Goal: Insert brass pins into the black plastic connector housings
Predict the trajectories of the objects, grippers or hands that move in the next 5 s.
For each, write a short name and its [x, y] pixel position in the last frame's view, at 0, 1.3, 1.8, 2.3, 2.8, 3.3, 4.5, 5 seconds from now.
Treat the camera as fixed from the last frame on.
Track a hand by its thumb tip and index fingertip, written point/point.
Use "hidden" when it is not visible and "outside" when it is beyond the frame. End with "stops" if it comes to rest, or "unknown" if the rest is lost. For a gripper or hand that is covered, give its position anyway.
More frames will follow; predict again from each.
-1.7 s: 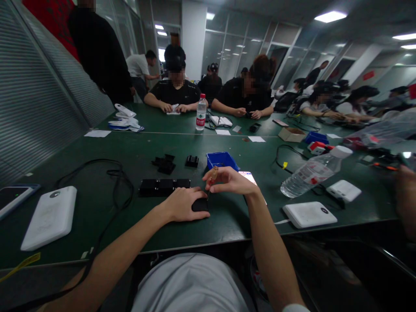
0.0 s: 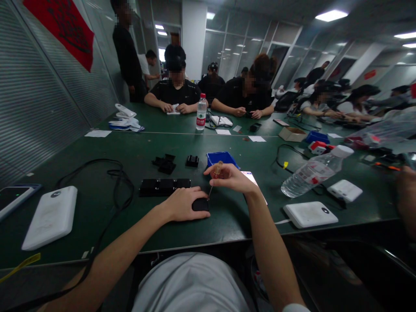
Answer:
small screwdriver with amber handle: [214, 178] hidden hidden hidden hidden hidden [214, 191] [214, 191]
left hand: [209, 214]/[208, 200] [188, 177]/[181, 160] [200, 185]/[198, 168] [206, 194]/[209, 182] [205, 192]/[209, 184] [210, 206]/[210, 199] [212, 215]/[215, 200] [212, 213]/[213, 201]
right hand: [209, 184]/[211, 180] [209, 174]/[208, 165] [200, 173]/[204, 170] [204, 169]/[203, 172] [201, 181]/[199, 177] [200, 187]/[198, 186] [223, 156]/[220, 146] [217, 173]/[211, 164]

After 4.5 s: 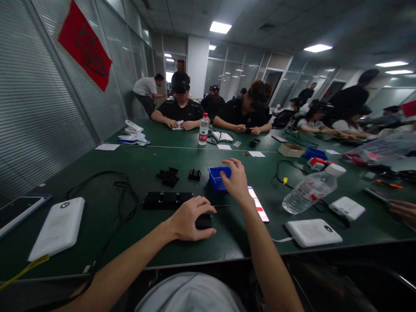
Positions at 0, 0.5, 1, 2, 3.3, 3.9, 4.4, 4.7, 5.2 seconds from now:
tiny screw: hidden hidden hidden hidden [210, 180] [202, 193] [201, 195] [203, 198] [207, 203]
left hand: [214, 230]/[216, 214] [213, 228]/[215, 216] [211, 222]/[213, 214] [211, 219]/[212, 213] [202, 198]/[204, 193] [200, 194]/[201, 197] [198, 196]/[198, 200] [201, 200]/[201, 203] [208, 231]/[211, 218]
right hand: [224, 171]/[221, 162] [218, 188]/[212, 178] [216, 182]/[215, 178] [214, 184]/[210, 179] [208, 179]/[210, 180] [203, 193]/[203, 194] [203, 196]/[201, 198] [205, 201]/[206, 202] [212, 196]/[213, 197]

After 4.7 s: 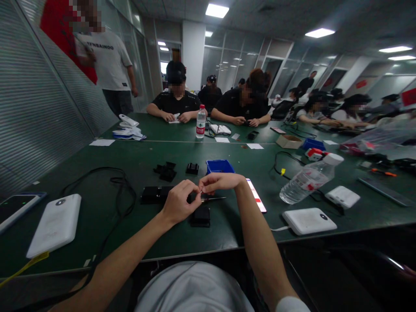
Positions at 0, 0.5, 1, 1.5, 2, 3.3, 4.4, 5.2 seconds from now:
small screwdriver with amber handle: [209, 199] [209, 199] [209, 199] hidden hidden hidden [238, 191] [221, 200]
tiny screw: [200, 191] [204, 196] [208, 201] [212, 206] [210, 210] hidden hidden hidden
left hand: [198, 192]/[199, 196] [206, 223]/[209, 210] [200, 222]/[208, 208] [204, 215]/[205, 205] [204, 215]/[203, 208] [206, 222]/[210, 214] [207, 222]/[209, 219] [208, 222]/[209, 219]
right hand: [202, 194]/[204, 195] [210, 188]/[210, 190] [214, 193]/[214, 194] [215, 207]/[215, 206] [211, 209]/[212, 209] [207, 205]/[202, 201] [246, 193]/[228, 189] [227, 194]/[216, 205]

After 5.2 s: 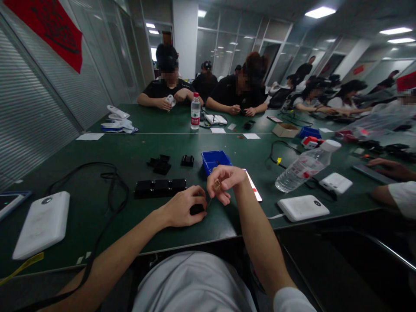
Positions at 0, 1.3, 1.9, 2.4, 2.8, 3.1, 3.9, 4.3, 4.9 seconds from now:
left hand: [204, 214]/[205, 211] [204, 214]/[209, 207] [201, 212]/[209, 196] stops
right hand: [223, 184]/[211, 197] [221, 188]/[208, 201] [211, 178]/[204, 190] [225, 183]/[214, 182] [222, 188]/[215, 183] [224, 185]/[216, 179] [220, 192]/[215, 178] [218, 191]/[213, 179] [221, 179]/[213, 183]

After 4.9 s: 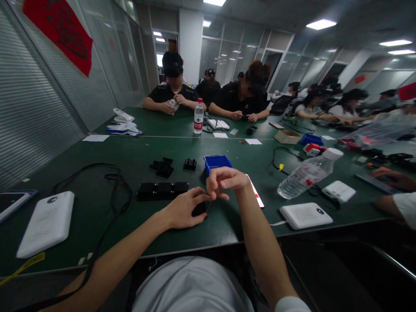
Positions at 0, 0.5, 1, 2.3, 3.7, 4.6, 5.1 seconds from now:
left hand: [205, 215]/[213, 201] [205, 214]/[212, 203] [205, 214]/[213, 202] [205, 214]/[211, 204] [211, 208]/[213, 210] [210, 209]/[212, 205] [207, 208]/[212, 207]
right hand: [224, 184]/[216, 187] [224, 191]/[210, 184] [223, 182]/[215, 192] [220, 188]/[210, 184] [217, 180]/[208, 184] [213, 208]/[194, 193] [214, 207]/[194, 193]

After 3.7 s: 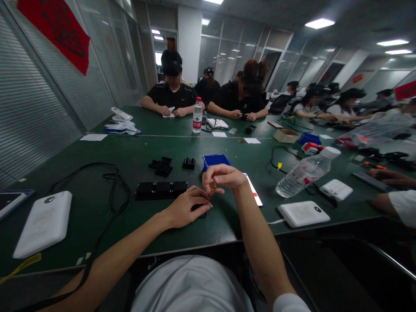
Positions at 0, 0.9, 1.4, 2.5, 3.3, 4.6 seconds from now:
right hand: [216, 179]/[207, 183] [211, 207]/[192, 192] [213, 206]/[193, 192] [211, 205]/[195, 194] [210, 208]/[207, 197] [212, 207]/[194, 193]

